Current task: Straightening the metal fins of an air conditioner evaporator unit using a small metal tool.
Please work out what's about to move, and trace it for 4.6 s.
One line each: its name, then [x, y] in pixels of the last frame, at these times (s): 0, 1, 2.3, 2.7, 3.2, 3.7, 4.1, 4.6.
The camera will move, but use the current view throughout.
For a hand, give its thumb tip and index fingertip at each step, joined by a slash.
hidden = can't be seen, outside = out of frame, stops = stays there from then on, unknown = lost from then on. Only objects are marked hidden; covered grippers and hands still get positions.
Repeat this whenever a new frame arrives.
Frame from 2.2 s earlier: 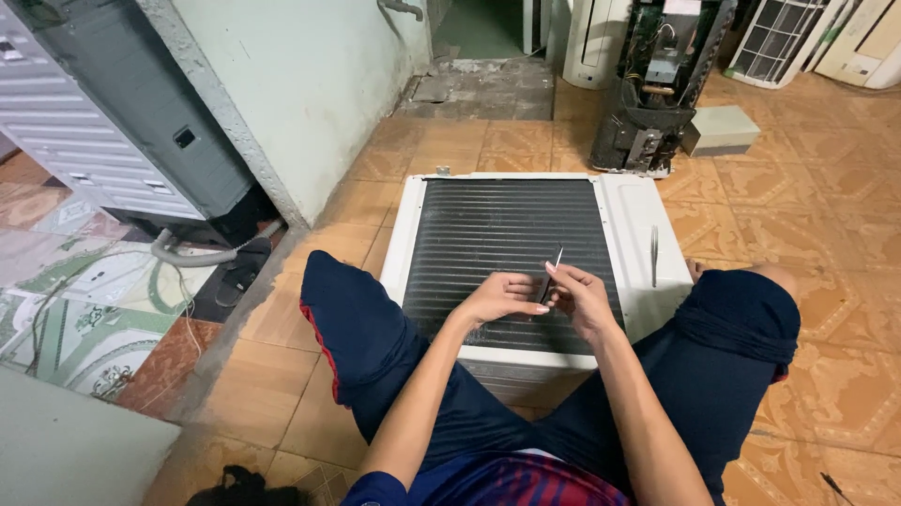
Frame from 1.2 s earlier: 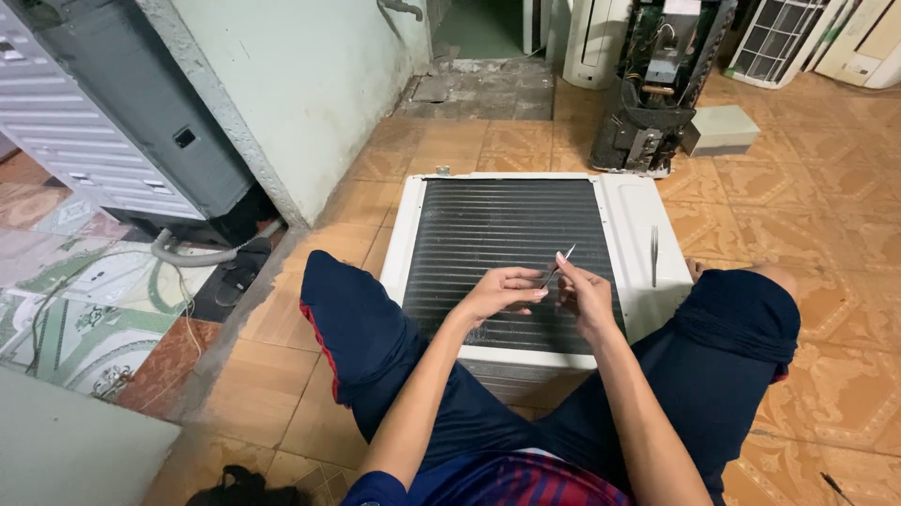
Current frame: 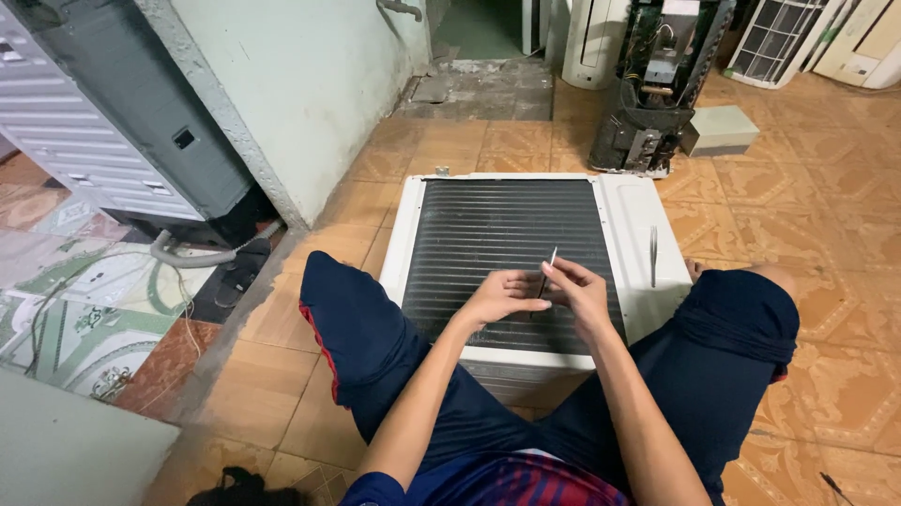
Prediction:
thin bendable silver metal strip: [546, 278] [532, 269] [535, 276] [536, 276] [529, 294] stops
left hand: [546, 309]/[541, 278] [527, 280]/[512, 256] [534, 271]/[522, 263] [528, 280]/[527, 263] [519, 289]/[516, 285] [520, 297]/[514, 297] [515, 297]/[507, 305] [516, 298]/[505, 303]
right hand: [543, 264]/[552, 261] [583, 251]/[573, 257] [535, 269]/[552, 275] [532, 278]/[549, 283] [531, 296]/[558, 290] [529, 302]/[550, 297] stops

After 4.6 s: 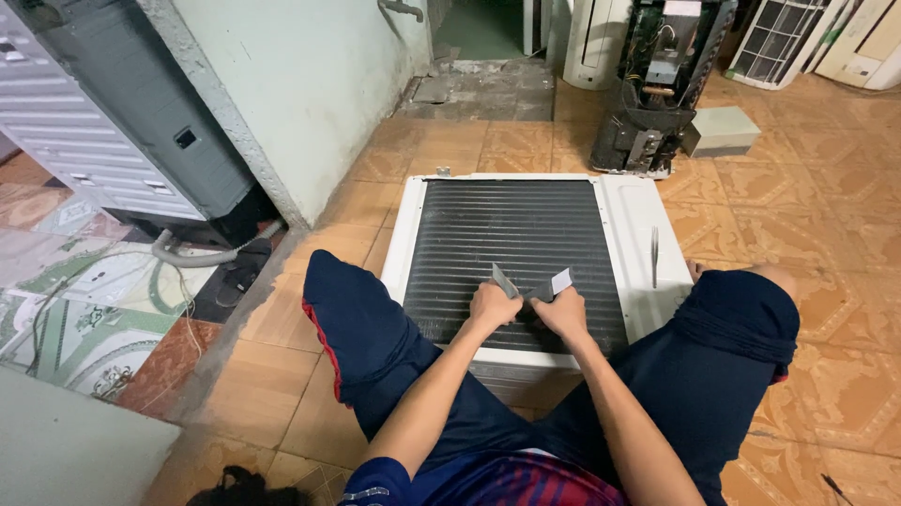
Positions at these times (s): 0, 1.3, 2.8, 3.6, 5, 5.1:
left hand: [517, 297]/[505, 302] [514, 296]/[507, 305] [513, 297]/[500, 291] [510, 291]/[502, 294] [512, 292]/[494, 286] [514, 292]/[494, 286]
right hand: [528, 301]/[549, 299] [538, 293]/[546, 304] [536, 295]/[547, 304] [534, 294]/[546, 307] [524, 306]/[537, 316] [523, 308]/[537, 316]

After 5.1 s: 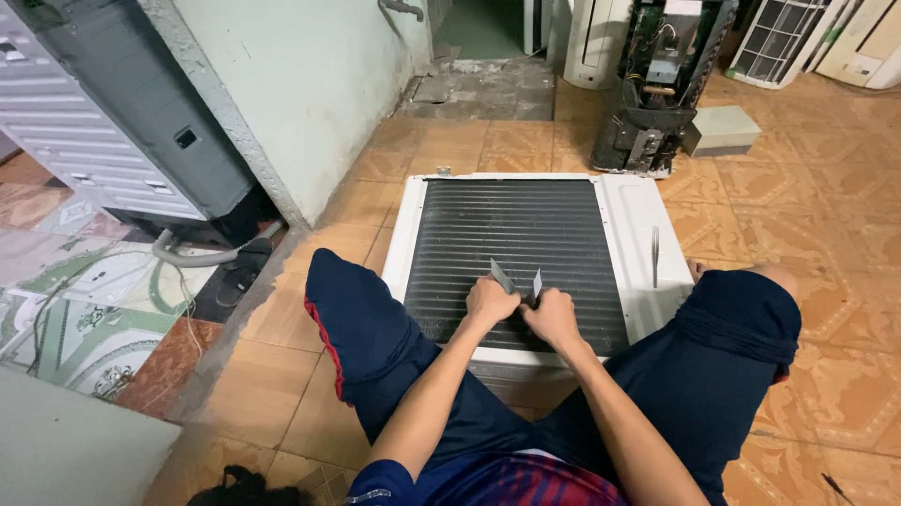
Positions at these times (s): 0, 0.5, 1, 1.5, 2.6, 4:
thin bendable silver metal strip: [524, 299] [523, 298] [520, 294] [518, 278] [506, 267] [512, 276]
left hand: [514, 290]/[495, 284] [512, 293]/[499, 289] [511, 288]/[508, 298] [518, 271]/[507, 257] [500, 250]/[434, 225] [521, 259]/[512, 245]
right hand: [523, 306]/[537, 314] [519, 311]/[528, 310] [519, 317]/[526, 296] [523, 310]/[528, 293] [512, 304]/[524, 286] [513, 280]/[514, 297]

